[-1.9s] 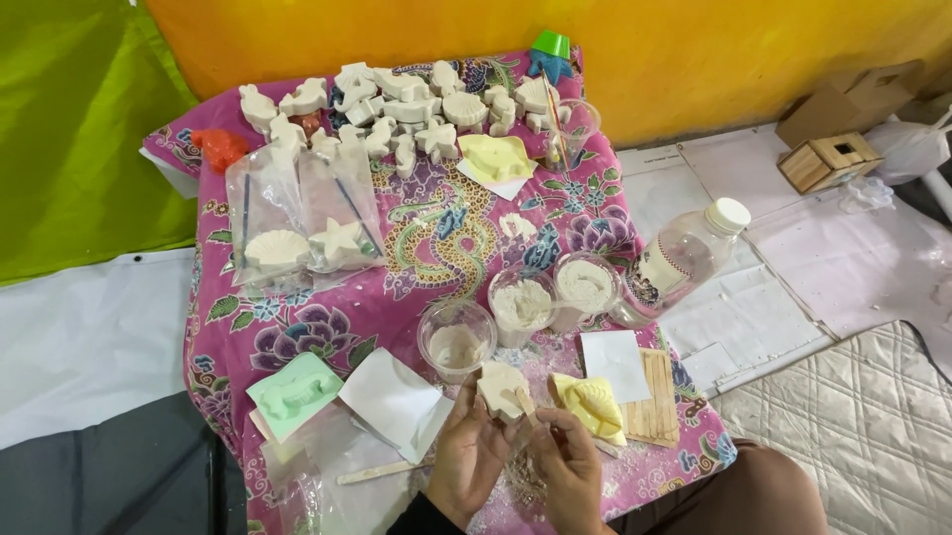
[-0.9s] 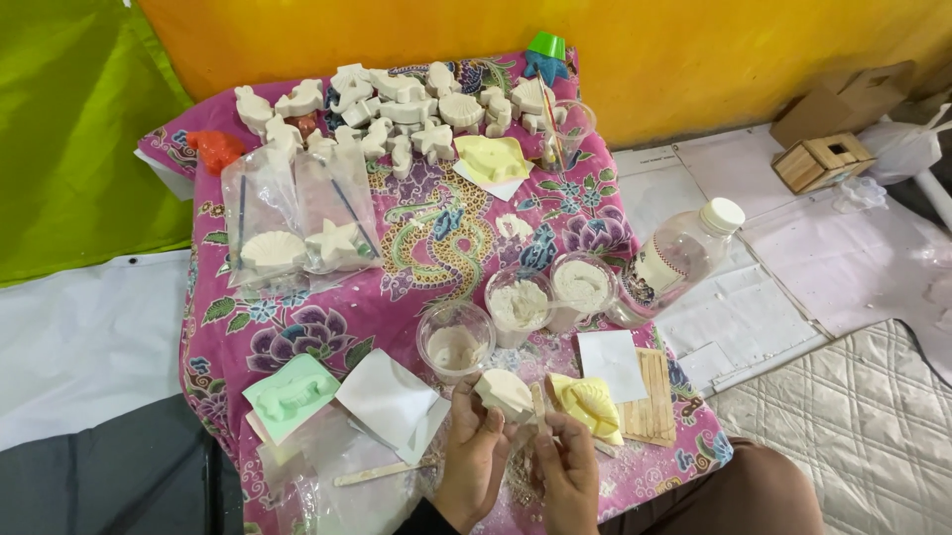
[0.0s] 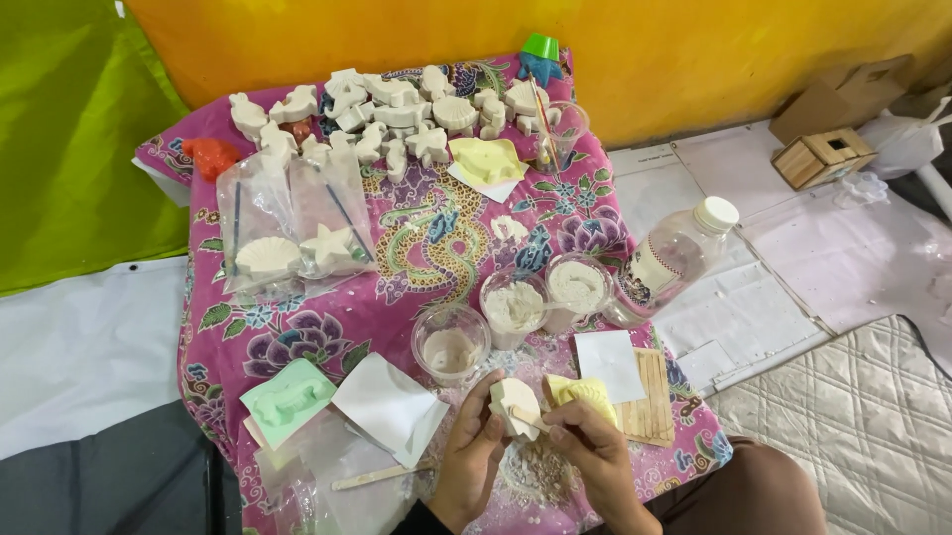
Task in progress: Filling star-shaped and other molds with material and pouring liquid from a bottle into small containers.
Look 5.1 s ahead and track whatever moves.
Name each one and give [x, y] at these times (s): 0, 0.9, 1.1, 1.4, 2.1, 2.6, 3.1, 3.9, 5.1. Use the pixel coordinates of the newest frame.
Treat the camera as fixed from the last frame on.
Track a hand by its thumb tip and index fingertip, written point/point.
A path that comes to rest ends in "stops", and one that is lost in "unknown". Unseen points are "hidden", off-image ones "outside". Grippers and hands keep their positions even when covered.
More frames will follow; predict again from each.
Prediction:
wooden craft stick: [533, 421] [547, 410] [554, 401] [548, 401] [535, 399] [536, 405] [533, 427] [533, 422] [564, 416]
left hand: [501, 416]/[503, 374] [502, 419]/[506, 376] [503, 422]/[506, 375] [505, 424]/[505, 378] [501, 420]/[508, 379] [504, 423]/[510, 382] [501, 421]/[505, 379] [500, 419]/[504, 378] [528, 447]/[495, 390]
right hand: [551, 431]/[542, 421] [568, 426]/[559, 416] [569, 424]/[561, 411] [562, 422]/[552, 411] [558, 414]/[550, 406] [560, 420]/[551, 411] [551, 434]/[543, 425] [554, 430]/[545, 426] [581, 433]/[573, 424]

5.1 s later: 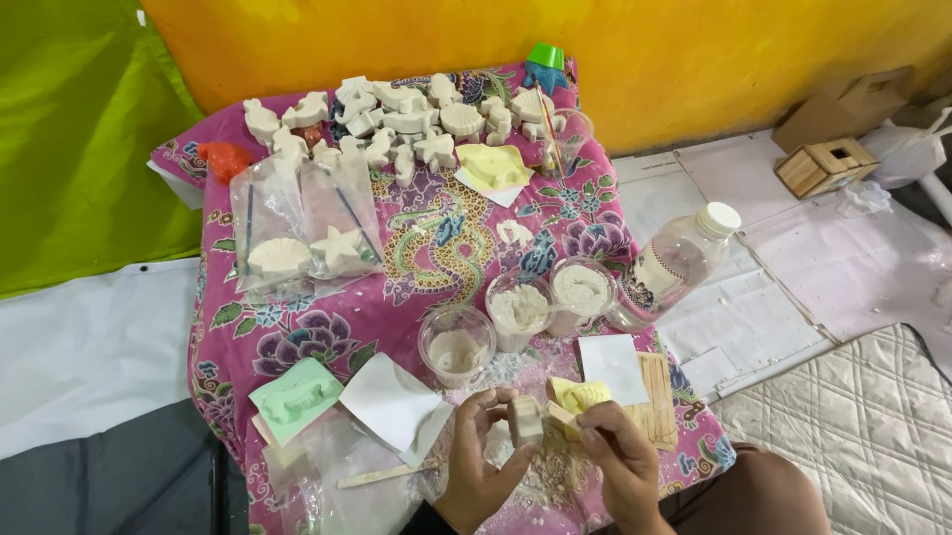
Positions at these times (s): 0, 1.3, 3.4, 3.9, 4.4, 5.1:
white plaster shell cast: [525, 421] [523, 428] [451, 80] [443, 79] [451, 87] [451, 87]
wooden craft stick: [567, 419] [562, 431] hidden hidden [564, 456] [564, 456]
right hand: [584, 436]/[575, 426] [571, 422]/[565, 413] [459, 71]/[468, 75] [452, 68]/[467, 58] [475, 168]/[508, 193] [628, 421]/[630, 421]

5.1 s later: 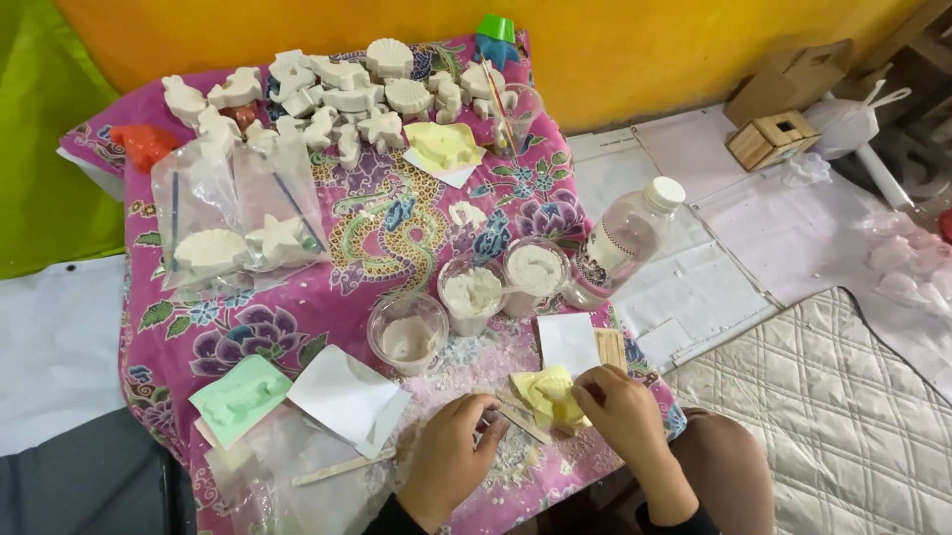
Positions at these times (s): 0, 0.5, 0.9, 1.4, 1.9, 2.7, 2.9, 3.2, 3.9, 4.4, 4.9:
yellow silicone shell mold: [550, 397] [541, 397] [504, 409] [515, 403] [515, 405] [505, 398] [505, 400] [513, 407] [507, 399] [533, 405] [524, 401]
left hand: [502, 430]/[497, 406] [534, 419]/[518, 393] [498, 405]/[502, 418] [515, 403]/[515, 415] [510, 401]/[516, 406] [492, 393]/[507, 392] [495, 396]/[506, 388] [494, 396]/[507, 392] [483, 392]/[509, 385] [522, 420]/[515, 405] [508, 411]/[504, 384]
right hand: [582, 394]/[584, 393] [555, 408]/[559, 375] [515, 415]/[524, 388] [530, 408]/[526, 405] [541, 389]/[533, 408] [517, 402]/[524, 391] [529, 400]/[525, 402] [551, 372]/[543, 404] [557, 357]/[541, 381] [542, 415]/[529, 369] [524, 397]/[538, 349]

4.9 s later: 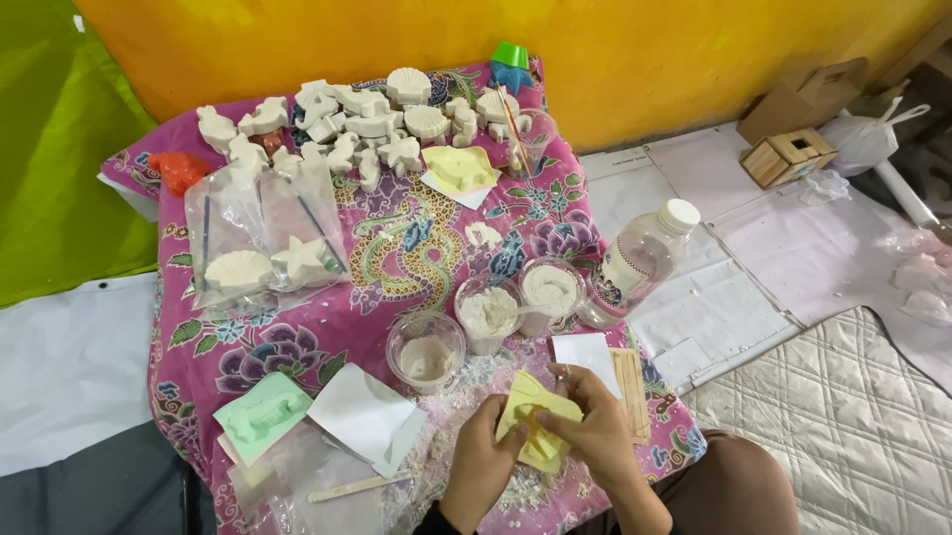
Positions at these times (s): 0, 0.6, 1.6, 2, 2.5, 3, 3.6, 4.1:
yellow silicone shell mold: [537, 422] [521, 415] [524, 413] [526, 424] [537, 433] [376, 446] [300, 376] [314, 387]
green silicone mold: [263, 415] [263, 415] [263, 415] [263, 415] [263, 415] [263, 415] [263, 415] [244, 418]
left hand: [521, 432]/[518, 403] [519, 434]/[512, 407] [532, 453]/[532, 421] [522, 448]/[517, 407] [512, 452]/[526, 415] [335, 427]/[314, 407] [239, 373]/[250, 361] [227, 442]/[224, 437]
right hand: [538, 418]/[551, 369] [534, 423]/[539, 389] [542, 409]/[550, 381] [535, 413]/[548, 377] [544, 405]/[544, 411] [589, 395]/[567, 404] [314, 495]/[280, 481] [274, 450]/[266, 437]

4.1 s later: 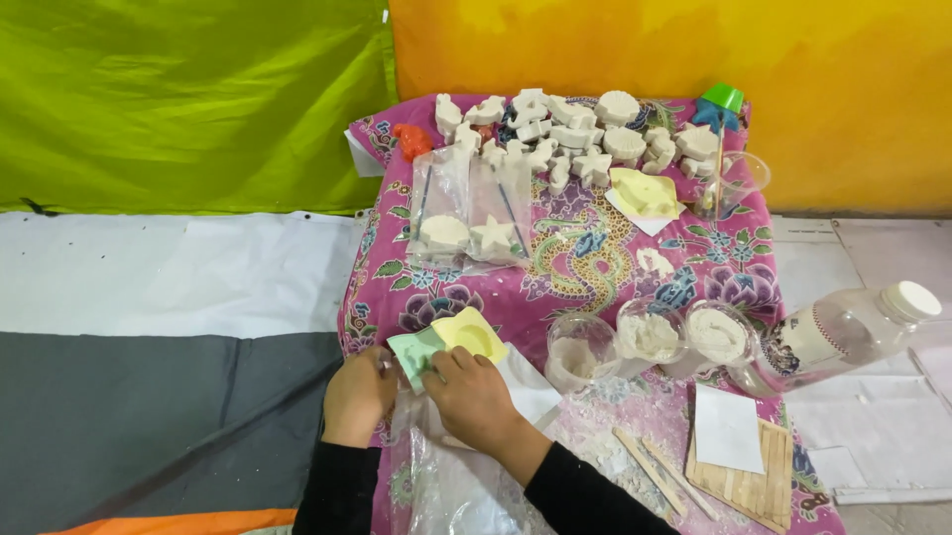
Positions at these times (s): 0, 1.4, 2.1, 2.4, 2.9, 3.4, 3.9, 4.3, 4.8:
pink silicone seahorse mold: hidden [349, 356] [616, 456] [607, 440] [616, 432] stops
clear plastic mixing cup: [579, 352] [579, 352] [579, 352] [579, 352] [582, 357] [579, 374] [579, 372] [601, 374] [604, 373]
left hand: [390, 370]/[386, 365] [297, 373]/[302, 361] [605, 476]/[596, 439] [592, 397]/[528, 306] [604, 377]/[537, 322] [602, 395]/[555, 333] [603, 403]/[555, 330] [625, 402]/[592, 333] [626, 403]/[593, 331]
right hand: [436, 389]/[431, 376] [448, 398]/[453, 391] [629, 479]/[642, 406] [604, 442]/[624, 420] [613, 424]/[639, 369] [728, 380]/[763, 341] [692, 357]/[689, 341] [692, 338]/[680, 334] [714, 336]/[697, 336]

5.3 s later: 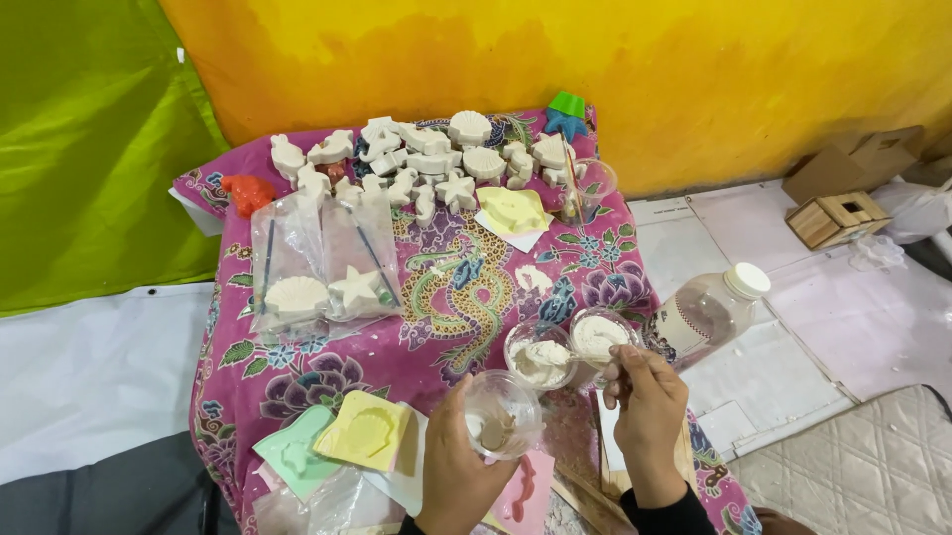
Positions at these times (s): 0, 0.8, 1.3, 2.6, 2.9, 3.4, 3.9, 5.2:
clear plastic powder spoon: [561, 354] [514, 435] [541, 366] [559, 363] [560, 353] [519, 430] [556, 359] [555, 364]
right hand: [634, 353]/[621, 350] [560, 454]/[544, 448] [555, 368]/[551, 368] [623, 353]/[606, 352] [644, 349]/[627, 348] [560, 443]/[545, 435] [598, 379]/[594, 374] [617, 359]/[602, 359]

